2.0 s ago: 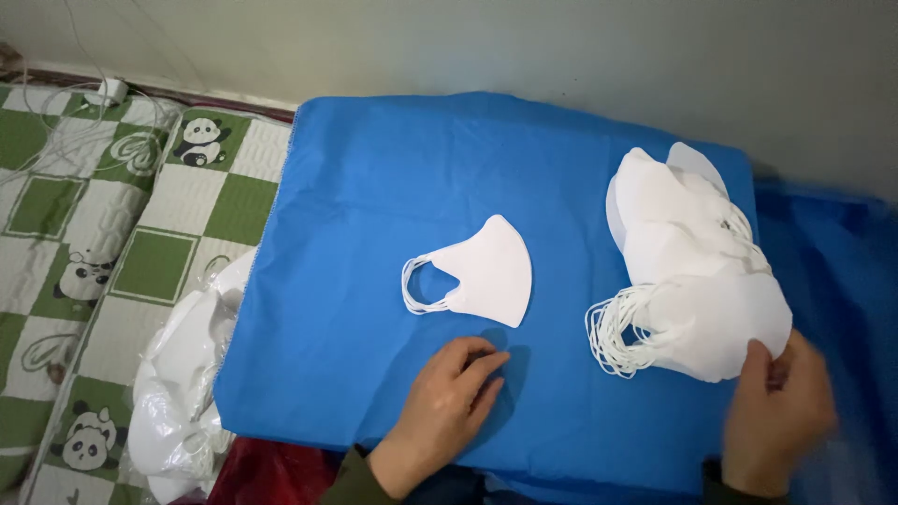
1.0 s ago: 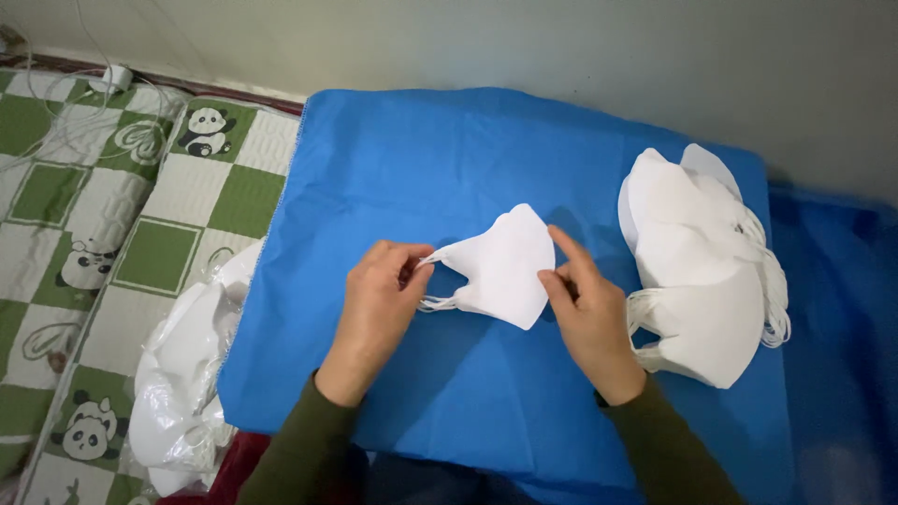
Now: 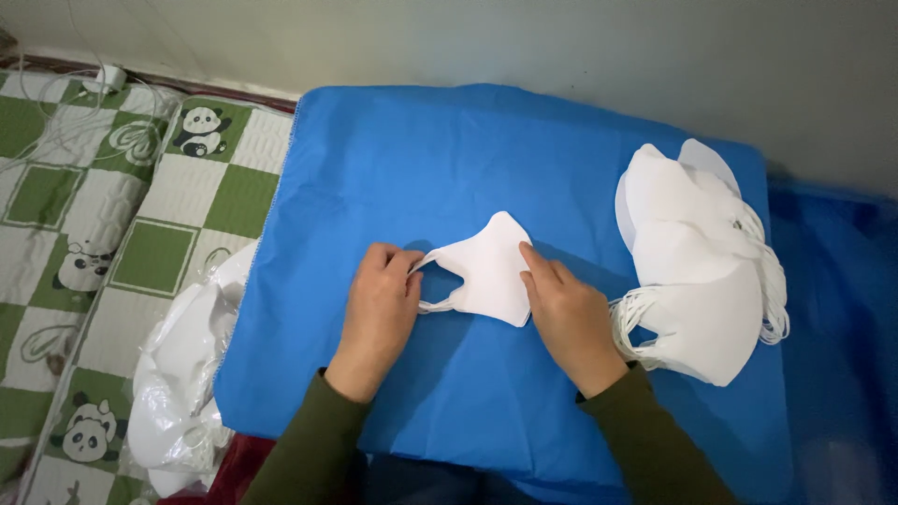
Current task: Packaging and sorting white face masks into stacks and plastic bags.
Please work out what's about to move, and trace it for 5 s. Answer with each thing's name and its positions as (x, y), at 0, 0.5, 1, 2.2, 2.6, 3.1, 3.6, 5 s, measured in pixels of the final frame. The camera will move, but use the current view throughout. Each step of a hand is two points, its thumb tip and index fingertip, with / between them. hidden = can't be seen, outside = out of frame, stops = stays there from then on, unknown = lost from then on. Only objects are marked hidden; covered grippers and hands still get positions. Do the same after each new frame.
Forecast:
white face mask: (707, 324) (707, 324) (704, 325) (655, 365) (524, 279) (499, 268) (496, 269) (512, 267)
left hand: (417, 278)/(420, 258) (466, 342)/(463, 298) (510, 390)/(518, 362) (533, 370)/(513, 271) (448, 283)/(451, 253) (431, 270)/(431, 246) (424, 268)/(431, 251) (512, 371)/(519, 344)
right hand: (526, 273)/(520, 242) (595, 344)/(606, 303) (711, 339)/(763, 306) (674, 410)/(673, 381) (561, 284)/(577, 227) (529, 263)/(534, 227) (531, 262)/(525, 236) (715, 349)/(761, 320)

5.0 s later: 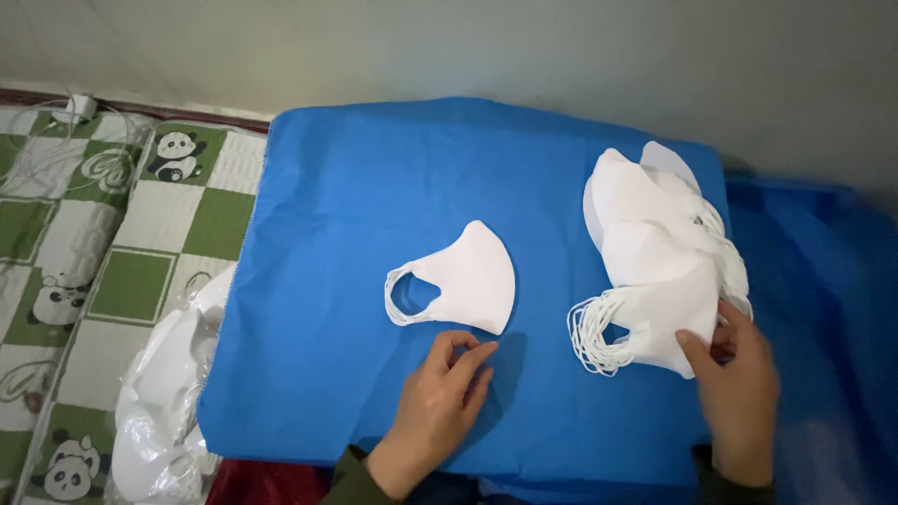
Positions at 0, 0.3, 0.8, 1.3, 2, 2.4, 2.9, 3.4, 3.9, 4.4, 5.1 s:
white face mask: (671, 320) (688, 317) (573, 335) (469, 272) (465, 277) (466, 276) (473, 275) stops
white face mask: hidden hidden (667, 309) (667, 309) (667, 309) (667, 309) (667, 309) (672, 319) (676, 315) (688, 321) (614, 338)
left hand: (487, 375)/(493, 348) (488, 377)/(494, 346) (491, 362)/(478, 274) (398, 276)/(403, 259) (397, 289)/(404, 259) (400, 293)/(408, 257) (452, 347)/(454, 310) (500, 385)/(509, 373) (499, 386)/(508, 373) (500, 387)/(509, 373) (538, 364)/(514, 256)
right hand: (682, 340)/(723, 309) (698, 337)/(732, 342) (616, 367)/(620, 347) (511, 286)/(518, 240) (499, 290)/(491, 250) (500, 290)/(489, 260) (607, 338)/(623, 288) (690, 336)/(743, 313) (691, 338)/(734, 315) (723, 335)/(755, 331) (669, 359)/(695, 342)

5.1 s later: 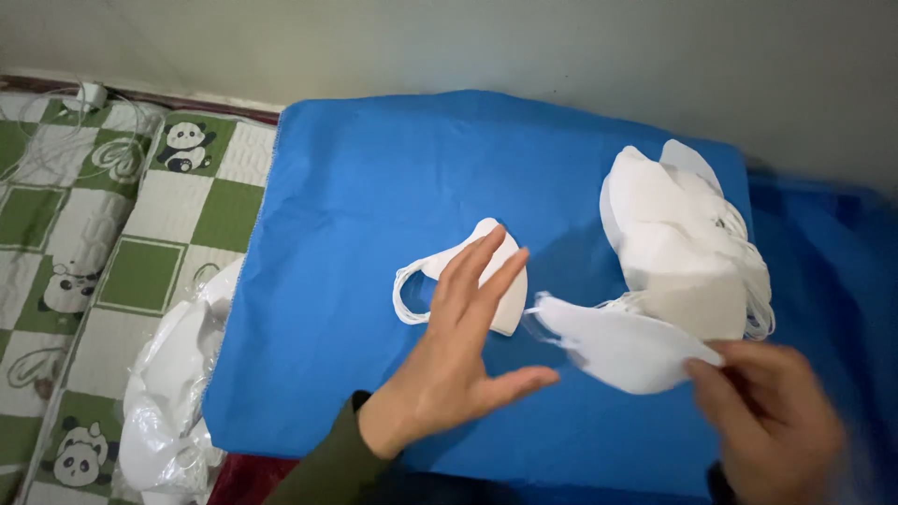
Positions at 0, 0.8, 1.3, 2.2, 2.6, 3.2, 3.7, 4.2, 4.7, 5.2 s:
white face mask: (631, 349) (479, 277) (477, 277) (481, 282) (481, 282) (481, 282) (481, 282) hidden hidden hidden
white face mask: (697, 309) (697, 309) (697, 309) (697, 309) (690, 329) (694, 345) (552, 399) (480, 276) (475, 282) (475, 282)
left hand: (553, 375)/(530, 262) (410, 279)/(411, 255) (407, 286)/(413, 259) (486, 396)/(490, 356) (486, 391)/(492, 362) (485, 390)/(492, 364) (495, 411)/(492, 323) (409, 277)/(413, 256) (408, 292)/(404, 260) (402, 292)/(412, 261)
right hand: (688, 372)/(716, 355) (516, 283)/(513, 252) (512, 282)/(504, 250) (719, 350)/(767, 328) (692, 345)/(744, 317) (738, 363)/(759, 359) (610, 397)/(612, 378) (521, 273)/(520, 245) (511, 278)/(502, 255) (506, 280)/(496, 259)

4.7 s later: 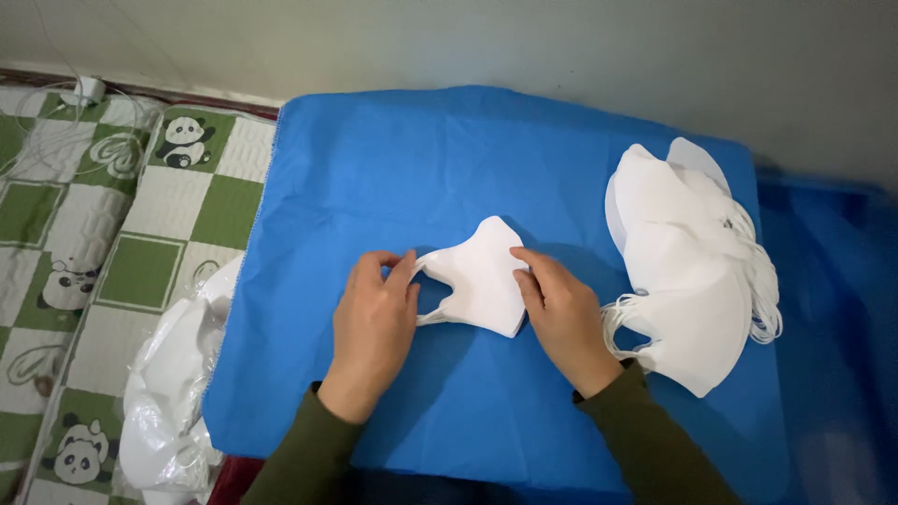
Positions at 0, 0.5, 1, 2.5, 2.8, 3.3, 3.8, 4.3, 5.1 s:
white face mask: (697, 332) (697, 332) (697, 332) (635, 418) (552, 356) (490, 275) stops
left hand: (414, 287)/(410, 254) (408, 286)/(418, 255) (432, 294)/(418, 245) (518, 412)/(515, 336) (457, 359)/(483, 319) (417, 281)/(419, 252) (418, 294)/(410, 259) (407, 291)/(413, 261) (509, 411)/(514, 361)
right hand: (519, 272)/(510, 249) (514, 274)/(503, 253) (536, 295)/(529, 259) (691, 440)/(675, 409) (599, 370)/(596, 326) (531, 277)/(535, 231) (522, 278)/(515, 239) (517, 281)/(501, 251) (722, 340)/(764, 304)

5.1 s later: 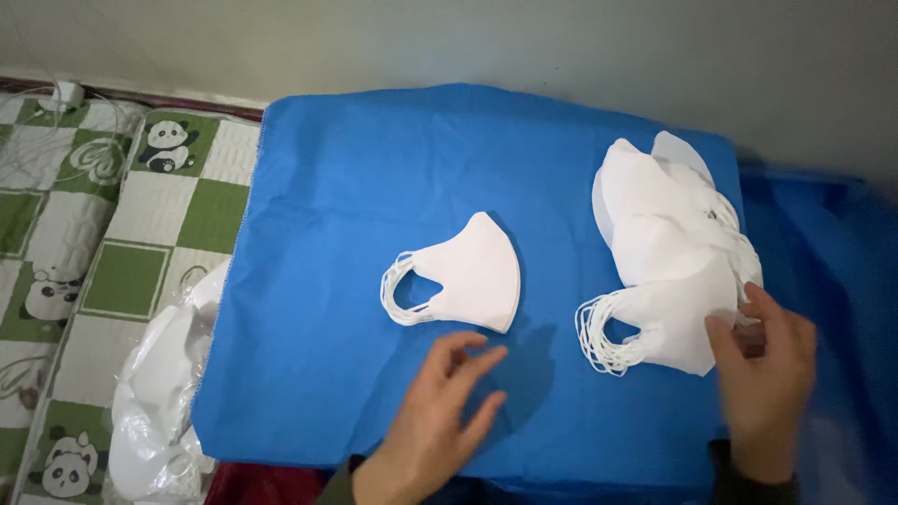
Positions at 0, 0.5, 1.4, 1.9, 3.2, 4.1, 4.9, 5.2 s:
white face mask: (681, 317) (683, 314) (542, 354) (473, 271) (470, 274) (480, 272) stops
white face mask: hidden hidden (677, 312) (677, 312) (677, 312) (684, 315) (621, 391) (509, 285)
left hand: (499, 401)/(503, 352) (503, 405)/(511, 359) (481, 373)/(489, 329) (405, 269)/(409, 246) (411, 290)/(395, 240) (508, 398)/(519, 371) (517, 401)/(493, 297) (424, 298)/(425, 263)
right hand: (706, 325)/(745, 288) (698, 318)/(748, 301) (595, 373)/(582, 359) (512, 280)/(514, 236) (512, 293)/(500, 255) (693, 329)/(742, 298) (683, 416)/(685, 376) (562, 299)/(574, 242)

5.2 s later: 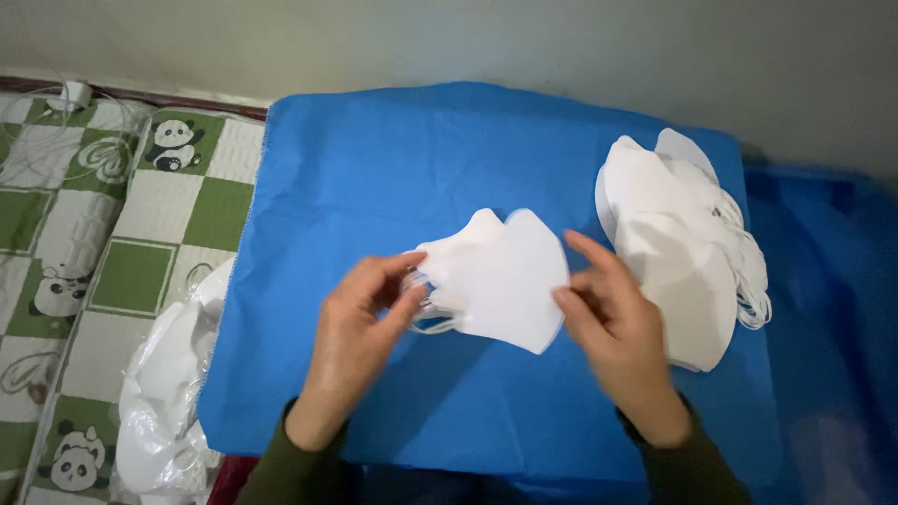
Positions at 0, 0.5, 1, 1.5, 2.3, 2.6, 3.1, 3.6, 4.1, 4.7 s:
white face mask: (511, 282) (476, 271) (474, 271) (482, 271) (482, 271) (482, 271) (482, 271) hidden hidden hidden
white face mask: (690, 309) (690, 309) (690, 309) (690, 309) (685, 315) (688, 312) (664, 363) (494, 266) (474, 271) (477, 271)
left hand: (426, 295)/(427, 260) (406, 279)/(405, 252) (403, 287)/(407, 255) (426, 312)/(406, 257) (532, 414)/(541, 380) (534, 410)/(542, 379) (540, 392)/(513, 284) (417, 268)/(420, 244) (406, 284)/(407, 246) (417, 281)/(403, 235)
right hand: (564, 296)/(576, 239) (515, 269)/(507, 233) (512, 273)/(494, 244) (580, 305)/(595, 255) (703, 338)/(743, 307) (704, 336)/(743, 310) (715, 397)/(732, 379) (538, 264)/(538, 228) (512, 270)/(504, 237) (533, 283)/(530, 246)

